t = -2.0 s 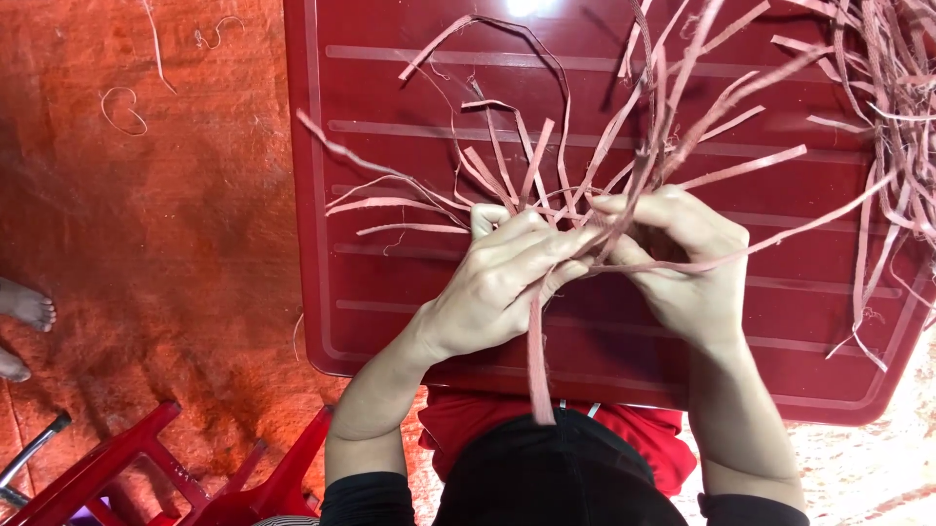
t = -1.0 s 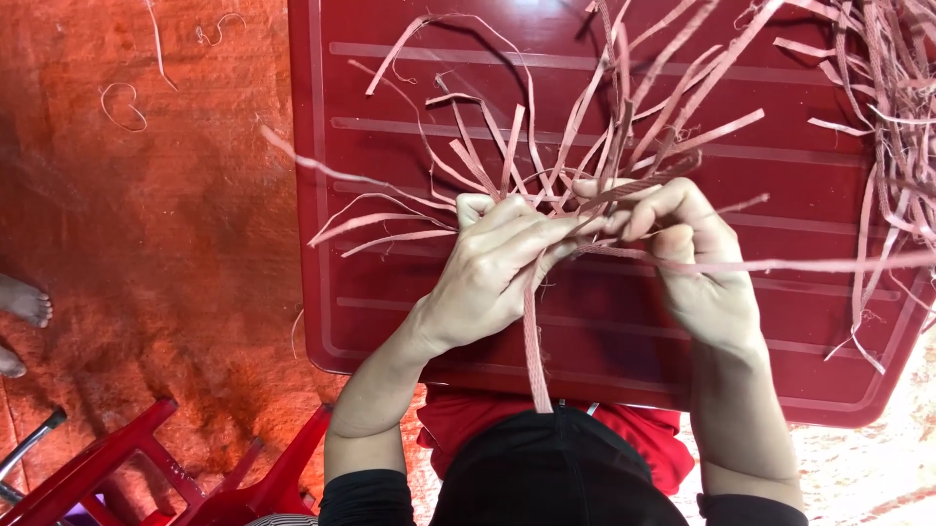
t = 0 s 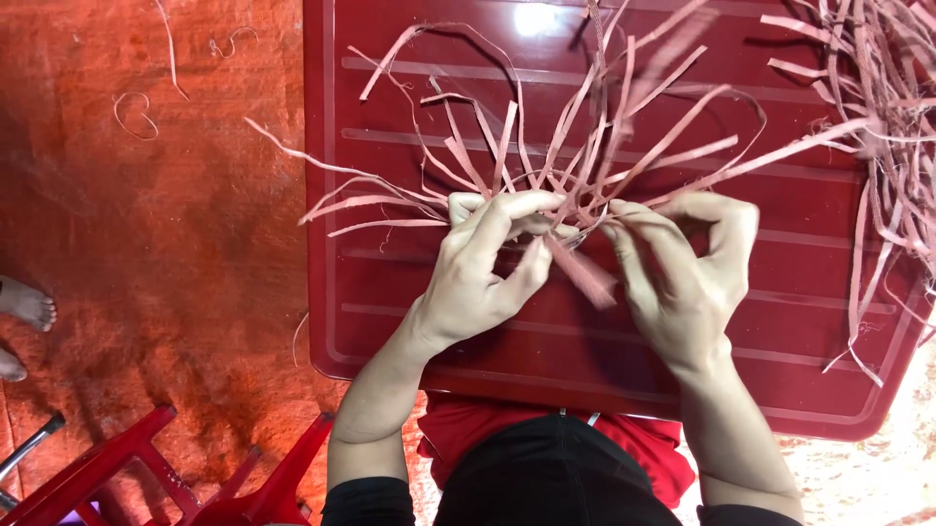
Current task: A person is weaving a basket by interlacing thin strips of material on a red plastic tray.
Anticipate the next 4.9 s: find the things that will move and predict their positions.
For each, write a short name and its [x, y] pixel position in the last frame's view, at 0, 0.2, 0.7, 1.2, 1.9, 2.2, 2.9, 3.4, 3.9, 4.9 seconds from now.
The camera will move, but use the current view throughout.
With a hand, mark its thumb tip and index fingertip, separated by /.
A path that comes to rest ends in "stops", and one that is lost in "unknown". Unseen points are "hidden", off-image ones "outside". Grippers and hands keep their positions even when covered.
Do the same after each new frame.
partly woven pink strip basket: [556, 219] [557, 218] [557, 215] [545, 227] [543, 227] [548, 233] [562, 234] [572, 229] [583, 225] [582, 235]
left hand: [554, 239]/[566, 202] [551, 247]/[564, 208] [557, 237]/[579, 228] [536, 228]/[558, 218] [501, 227]/[518, 206] [472, 224]/[486, 207] [573, 291]/[536, 209] [570, 259]/[553, 227] [569, 262]/[570, 249] [564, 287]/[583, 275]
right hand: [609, 217]/[621, 207] [600, 230]/[597, 223] [598, 227]/[604, 220] [598, 235]/[602, 225] [655, 298]/[672, 297] [689, 248]/[689, 246] [624, 248]/[626, 257] [626, 246]/[645, 219] [641, 240]/[666, 241] [644, 256]/[646, 224]

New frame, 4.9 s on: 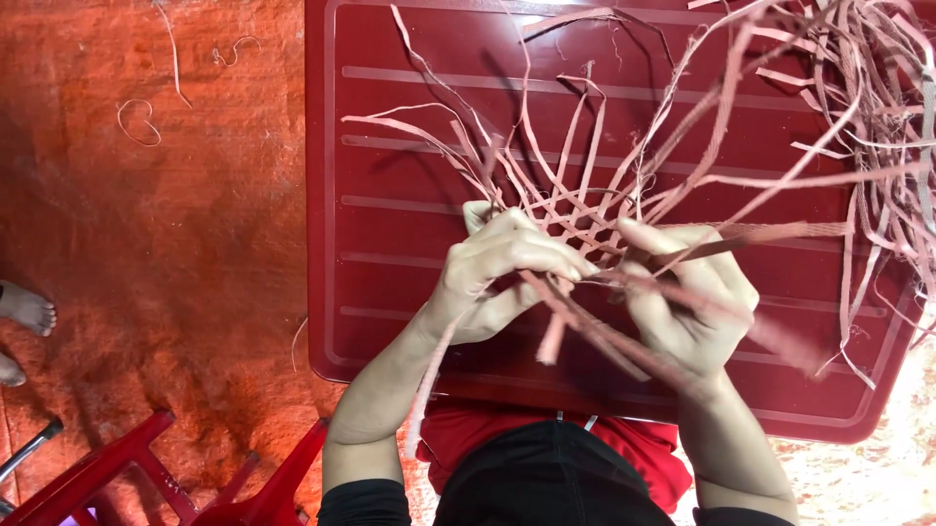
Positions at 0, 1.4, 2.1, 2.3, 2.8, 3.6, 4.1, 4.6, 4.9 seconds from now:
partly woven pink strip basket: [573, 238] [573, 243] [567, 234] [572, 233] [568, 231] [561, 233] [552, 228] [552, 230] [559, 241]
left hand: [555, 288]/[574, 277] [564, 274]/[587, 279] [557, 262]/[584, 261] [553, 249]/[575, 213] [544, 251]/[596, 250] [541, 254]/[580, 241] [532, 243]/[554, 225] [494, 245]/[524, 222] [502, 239]/[529, 235]
right hand: [634, 259]/[636, 229] [624, 246]/[620, 247] [631, 236]/[630, 229] [630, 238]/[627, 240] [617, 253]/[607, 229] [648, 278]/[660, 274] [632, 293]/[670, 233] [705, 273]/[695, 267] [674, 271]/[692, 237]

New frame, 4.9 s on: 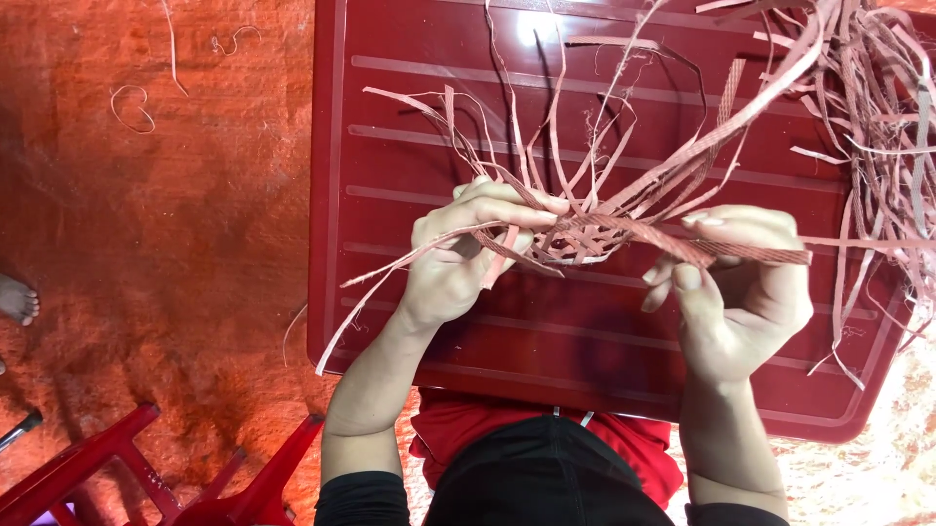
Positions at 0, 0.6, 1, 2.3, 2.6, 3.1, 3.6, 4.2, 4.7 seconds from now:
partly woven pink strip basket: [576, 231] [587, 246] [593, 252] [583, 250] [580, 250] [584, 248] [577, 255] [578, 251] [576, 247]
left hand: [521, 227]/[547, 224] [545, 268]/[575, 264] [579, 288]/[610, 295] [558, 271]/[585, 274] [535, 274]/[581, 268] [537, 270]/[575, 247] [559, 263]/[580, 256] [567, 272]/[577, 240] [555, 254]/[574, 236]
right hand: [689, 263]/[706, 230] [696, 239]/[723, 244] [653, 239]/[639, 222] [697, 305]/[698, 288] [711, 380]/[763, 331] [714, 294]/[719, 287] [715, 269]/[712, 254] [695, 242]/[717, 237] [659, 230]/[670, 227]

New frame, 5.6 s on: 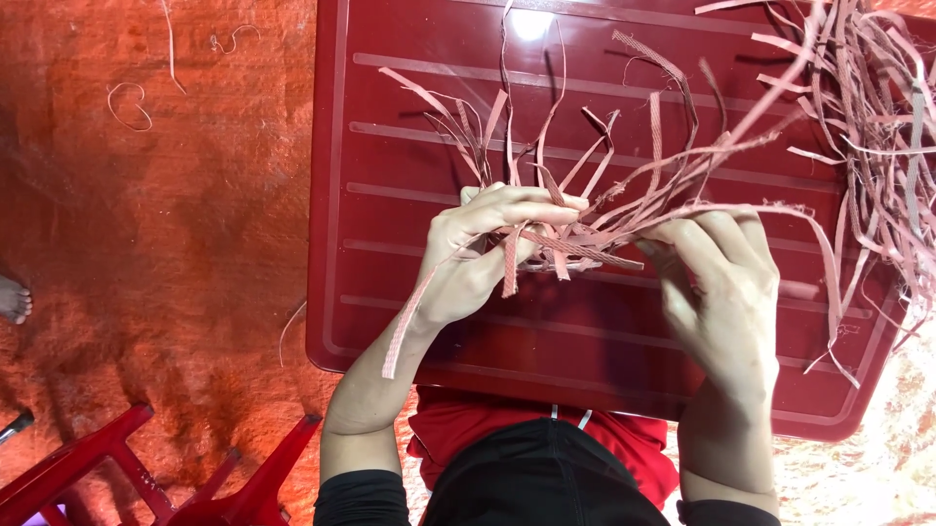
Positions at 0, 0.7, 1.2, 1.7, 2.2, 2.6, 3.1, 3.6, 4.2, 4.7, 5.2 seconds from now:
partly woven pink strip basket: [573, 240] [580, 242] [581, 241] [600, 241] [613, 237] [613, 236] [610, 232] [602, 231] [587, 233] [589, 231] [578, 230]
left hand: [539, 234]/[566, 228] [562, 253]/[580, 235] [559, 239]/[583, 216] [555, 257]/[503, 148] [621, 269]/[605, 229] [614, 240]/[618, 241] [606, 247]/[613, 243] [580, 221]/[644, 236] [590, 221]/[608, 227] [619, 255]/[597, 221] [595, 255]/[595, 224]
right hand: [664, 242]/[646, 234] [624, 244]/[641, 237] [617, 254]/[642, 254] [657, 240]/[690, 247] [677, 233]/[705, 230] [671, 236]/[701, 240] [660, 234]/[690, 230] [648, 237]/[718, 231] [629, 252]/[701, 252] [637, 224]/[688, 253] [583, 263]/[617, 201]

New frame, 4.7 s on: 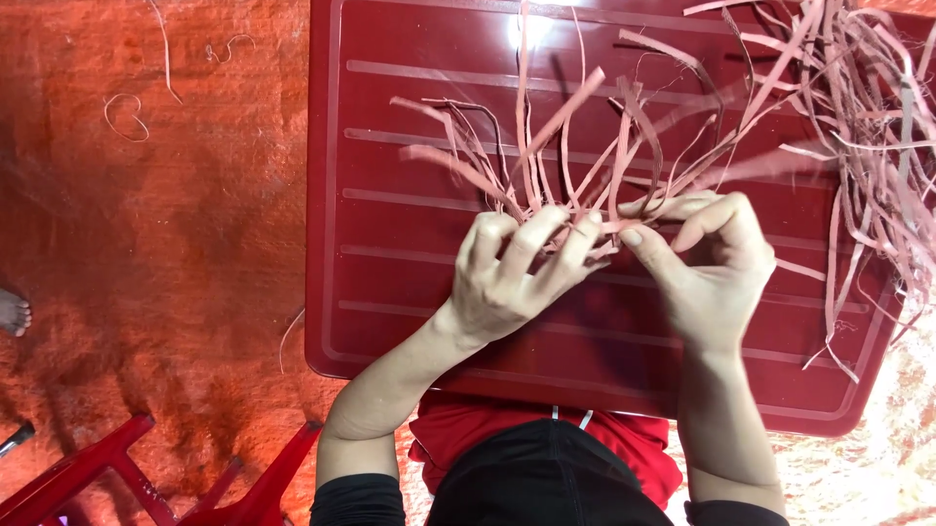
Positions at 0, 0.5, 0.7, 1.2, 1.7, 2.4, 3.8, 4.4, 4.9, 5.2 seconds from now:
partly woven pink strip basket: [582, 231] [570, 230] [580, 233] [590, 237] [576, 227] [580, 223] [608, 228] stops
left hand: [612, 255]/[589, 221] [587, 255]/[586, 225] [588, 263]/[594, 260] [595, 283]/[569, 234] [558, 238]/[542, 228] [535, 229]/[528, 223] [575, 271]/[559, 234] [591, 260]/[567, 228] stops
right hand: [629, 223]/[680, 251] [576, 264]/[608, 201] [595, 265]/[617, 215] [609, 267]/[641, 224] [605, 251]/[629, 222] [603, 253]/[629, 228] [656, 265]/[692, 227] [649, 275]/[695, 233] [645, 267]/[688, 227] [646, 260]/[685, 220]

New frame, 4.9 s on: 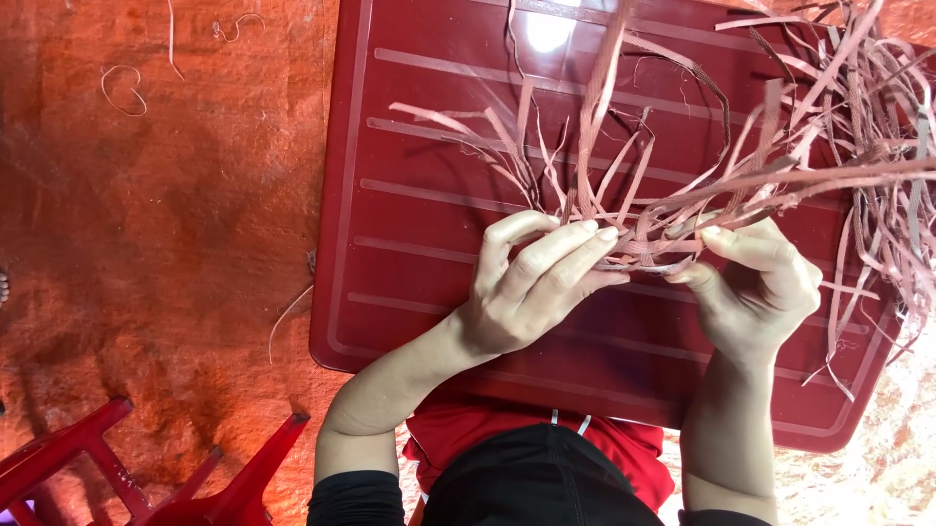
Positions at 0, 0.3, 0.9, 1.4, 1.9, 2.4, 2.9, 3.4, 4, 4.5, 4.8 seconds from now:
partly woven pink strip basket: [636, 240] [636, 235] [609, 250] [603, 253] [602, 250] [607, 252] [609, 249] [644, 242] [644, 238] [640, 232] [637, 230]
left hand: [628, 271]/[608, 232] [630, 266]/[608, 230] [597, 262]/[587, 230] [572, 250]/[571, 256] [574, 246]/[568, 245] [593, 245]/[576, 243] [575, 244]/[567, 254] [622, 292]/[597, 254] [629, 273]/[614, 230] [630, 258]/[616, 221] [591, 214]/[649, 220]
right hand: [671, 277]/[717, 240] [672, 270]/[714, 233] [629, 292]/[660, 254] [627, 293]/[658, 257] [627, 291]/[660, 251] [628, 291]/[657, 251] [627, 286]/[661, 249] [697, 271]/[738, 237] [681, 270]/[727, 235] [674, 265]/[720, 232] [667, 265]/[709, 232]

